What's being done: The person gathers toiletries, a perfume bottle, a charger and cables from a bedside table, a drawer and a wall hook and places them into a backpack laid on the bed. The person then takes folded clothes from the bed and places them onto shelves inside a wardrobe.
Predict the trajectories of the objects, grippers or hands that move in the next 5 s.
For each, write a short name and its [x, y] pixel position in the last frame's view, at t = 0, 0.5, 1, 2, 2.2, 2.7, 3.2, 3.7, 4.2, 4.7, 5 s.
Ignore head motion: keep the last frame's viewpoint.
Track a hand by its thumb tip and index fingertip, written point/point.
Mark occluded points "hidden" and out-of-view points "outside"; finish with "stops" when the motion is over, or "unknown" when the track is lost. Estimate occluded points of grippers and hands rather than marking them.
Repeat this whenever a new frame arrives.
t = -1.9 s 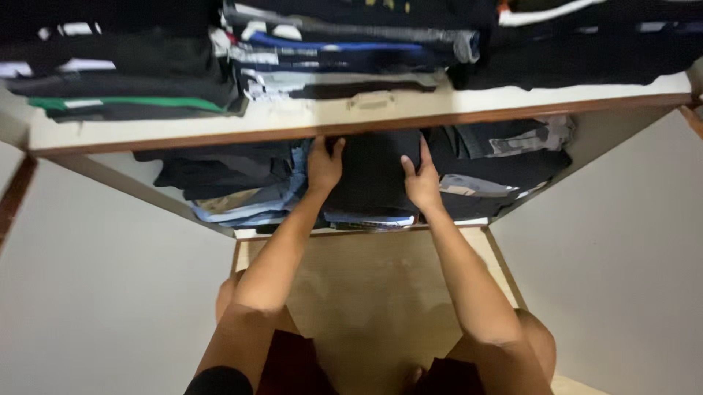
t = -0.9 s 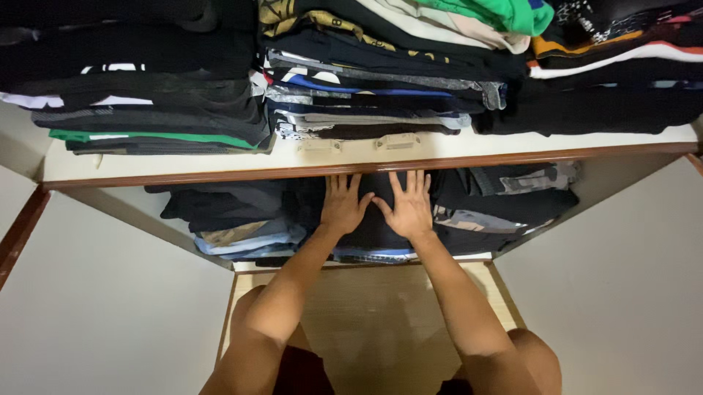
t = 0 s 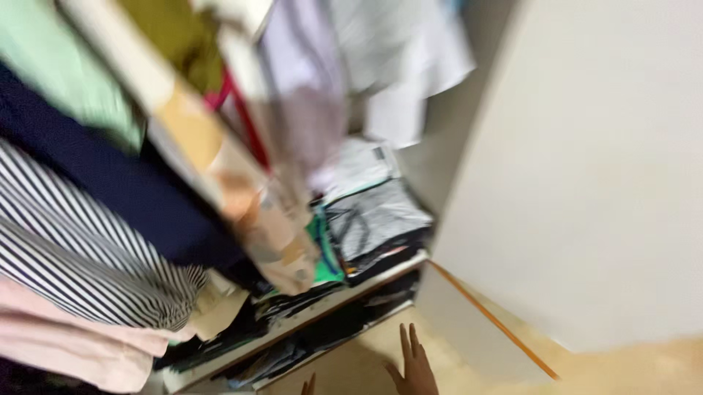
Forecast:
black and blue GUESS shirt: hidden hidden outside outside outside outside outside outside outside [374, 209] [376, 216]
left hand: [343, 361]/[322, 329] outside/[425, 387] outside outside outside outside outside outside outside [355, 233]/[335, 227] [361, 246]/[341, 234]
right hand: [380, 354]/[398, 318] outside outside outside outside outside outside outside [437, 390]/[431, 375] [406, 195]/[407, 171] [413, 208]/[410, 190]

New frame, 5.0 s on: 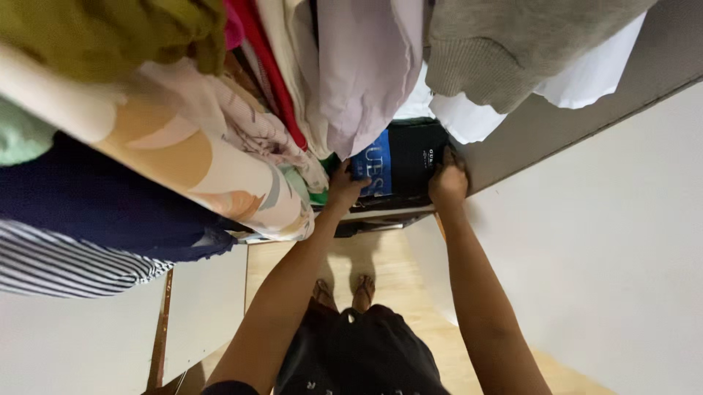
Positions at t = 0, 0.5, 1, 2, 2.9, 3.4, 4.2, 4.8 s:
black and blue GUESS shirt: [398, 158] [395, 161] [398, 184] stops
black Nike shirt with grey print: outside outside outside outside outside outside [293, 376] [209, 234]
left hand: [370, 183]/[355, 160] [368, 192]/[350, 171] [346, 341]/[348, 303] outside outside outside outside/[248, 380] [141, 239]/[137, 226]
right hand: [441, 167]/[447, 146] [432, 176]/[446, 152] outside outside outside outside [318, 382]/[322, 372] [232, 196]/[234, 186]

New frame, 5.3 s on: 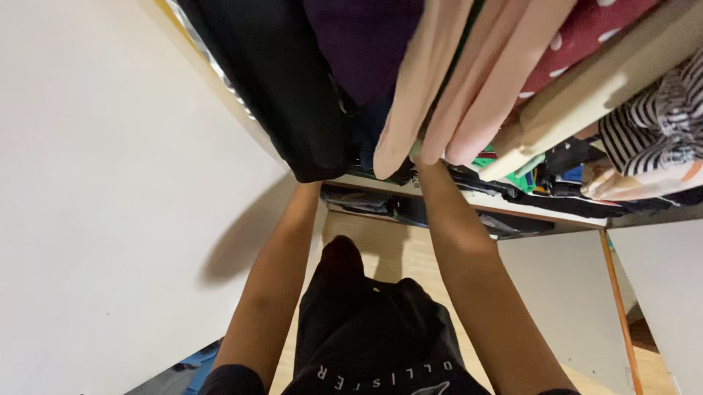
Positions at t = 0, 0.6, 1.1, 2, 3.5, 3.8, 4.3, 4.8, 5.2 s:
left hand: [338, 126]/[339, 113] [340, 121]/[340, 110] [340, 119]/[340, 108] [312, 163]/[315, 165] outside outside outside outside outside
right hand: [406, 107]/[410, 99] [404, 106]/[413, 98] [395, 105]/[408, 96] [401, 173]/[423, 152] outside outside outside outside outside

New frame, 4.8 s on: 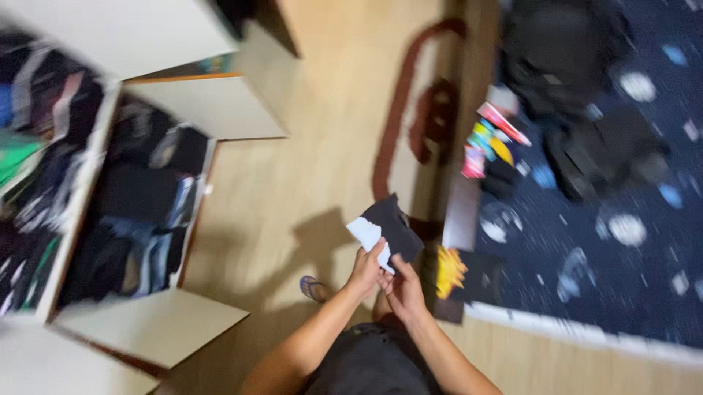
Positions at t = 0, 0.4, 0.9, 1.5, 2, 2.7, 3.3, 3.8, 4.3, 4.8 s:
black shirt with white print: [387, 233] [215, 250] [91, 304] outside outside outside outside outside hidden hidden
left hand: [381, 240]/[386, 246] [197, 259]/[212, 254] [109, 323]/[115, 322] outside outside outside [81, 284]/[89, 280] [174, 238]/[180, 229] [378, 259]/[387, 251] [448, 257]/[456, 255]
right hand: [402, 262]/[392, 262] [280, 200]/[257, 223] [135, 257]/[136, 255] outside outside [2, 233]/outside [74, 170]/[70, 156] [245, 215]/[253, 200] [426, 262]/[436, 252] [487, 272]/[503, 273]

